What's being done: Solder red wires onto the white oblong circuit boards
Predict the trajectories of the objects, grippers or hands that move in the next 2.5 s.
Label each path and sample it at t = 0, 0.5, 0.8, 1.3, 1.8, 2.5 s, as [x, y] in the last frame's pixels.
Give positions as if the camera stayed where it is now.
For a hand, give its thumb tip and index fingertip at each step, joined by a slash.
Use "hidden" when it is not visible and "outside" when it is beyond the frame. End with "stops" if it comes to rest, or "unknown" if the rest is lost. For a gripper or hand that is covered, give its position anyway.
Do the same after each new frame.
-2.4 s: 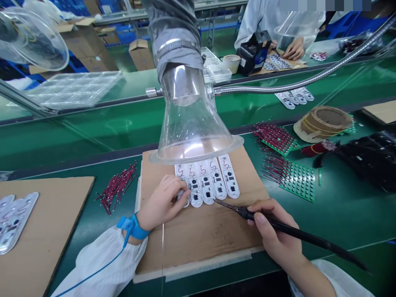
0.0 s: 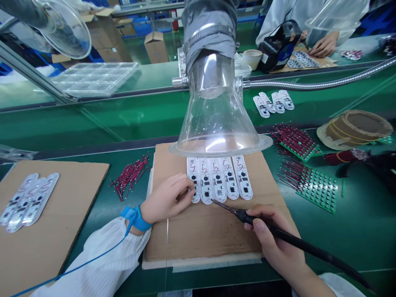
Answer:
black soldering iron: [260, 224] [256, 223] [254, 224] [253, 223] [248, 216] [245, 217]
thin solder wire: [194, 190] [194, 191] [194, 191] [193, 191] [182, 188] [185, 189]
left hand: [192, 190]/[192, 194] [192, 191]/[193, 195] [192, 191]/[193, 195] [188, 189]/[190, 193] [179, 188]/[177, 189] [180, 188]/[178, 191]
right hand: [251, 218]/[247, 215] [247, 220]/[245, 215] [245, 221]/[242, 215] [246, 222]/[243, 214] [239, 213]/[236, 209] [237, 213]/[234, 209]

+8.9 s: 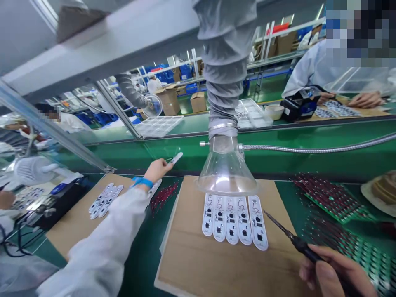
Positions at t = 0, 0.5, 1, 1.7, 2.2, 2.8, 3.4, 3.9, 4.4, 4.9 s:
black soldering iron: hidden [311, 261] [268, 228] [239, 229] [233, 228] [231, 227] [230, 227] [243, 242] [241, 269] [239, 267]
thin solder wire: hidden [194, 212] [189, 196] [191, 204] [193, 204] [190, 202] [186, 198] [188, 210] [191, 220] [191, 220]
white oblong circuit board: [176, 158] [201, 216] [200, 212] stops
left hand: [172, 166]/[168, 170] [197, 212]/[193, 213] [189, 195]/[187, 199] [187, 203]/[185, 208] [189, 205]/[186, 210] [186, 203]/[184, 208] [183, 198]/[183, 202] [185, 209]/[183, 211] [188, 218]/[185, 221] [188, 218]/[185, 220]

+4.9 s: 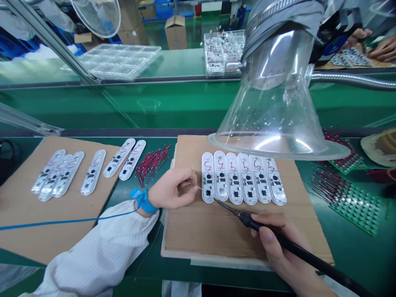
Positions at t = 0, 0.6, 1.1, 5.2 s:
black soldering iron: [265, 230] [258, 228] [258, 227] [346, 227]
white oblong circuit board: [119, 158] [119, 158] [119, 158] [205, 172]
left hand: [194, 186]/[192, 190] [194, 187]/[192, 191] [194, 188]/[191, 192] [196, 168]/[189, 166]
right hand: [257, 227]/[252, 221] [251, 228]/[246, 220] [251, 230]/[245, 220] [321, 222]/[322, 212]

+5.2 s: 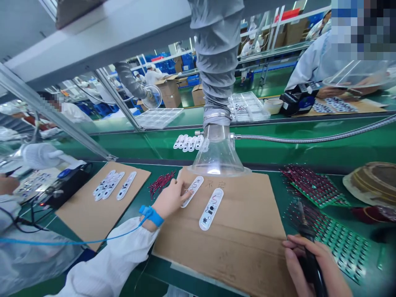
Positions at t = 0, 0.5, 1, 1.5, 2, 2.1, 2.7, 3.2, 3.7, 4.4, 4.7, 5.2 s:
black soldering iron: [311, 257] [282, 245] [258, 235] [270, 235] [267, 235] [267, 235] [263, 236] [263, 234] [285, 232] [294, 230] [287, 232] [289, 233]
thin solder wire: hidden hidden hidden [123, 232] hidden hidden hidden [209, 211] [240, 214] [207, 185] stops
white oblong circuit board: [211, 209] [211, 209] [236, 214] [239, 208] stops
white oblong circuit board: [192, 191] [225, 207] stops
white oblong circuit board: [126, 186] [128, 179] [187, 194] [217, 204] stops
white oblong circuit board: hidden hidden hidden [110, 183] [120, 183] [122, 183] [197, 202] [209, 205] stops
left hand: [190, 190]/[186, 188] [144, 181]/[143, 184] [187, 198]/[181, 200] [133, 183]/[134, 183] [123, 186]/[120, 186] [126, 186]/[123, 186] [195, 205]/[191, 204] [211, 208]/[209, 214] [223, 209]/[219, 217] [205, 188]/[200, 190] [205, 189]/[201, 192] [204, 189]/[199, 194]

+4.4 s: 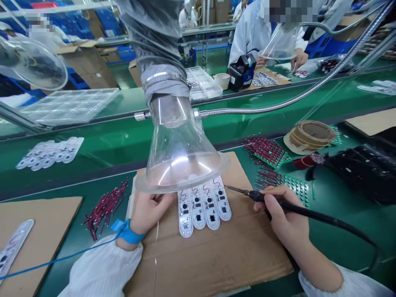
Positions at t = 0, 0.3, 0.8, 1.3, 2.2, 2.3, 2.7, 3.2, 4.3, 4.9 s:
black soldering iron: [273, 201] [268, 205] [269, 205] [262, 205] [256, 212] [255, 213] [255, 213] [249, 213] [239, 210] [236, 210]
left hand: [175, 189]/[170, 193] [175, 189]/[171, 195] [175, 190]/[169, 200] [174, 188]/[164, 200] [169, 186]/[159, 198] [170, 186]/[160, 198] [169, 186]/[159, 197] [171, 186]/[161, 198] [164, 186]/[166, 186] [163, 185]/[166, 184]
right hand: [266, 193]/[263, 197] [258, 197]/[256, 199] [260, 197]/[258, 199] [251, 199]/[250, 200] [245, 205]/[244, 207] [243, 205]/[244, 207] [246, 205]/[245, 207] [237, 206]/[238, 207] [229, 202]/[229, 203] [223, 206]/[223, 203]

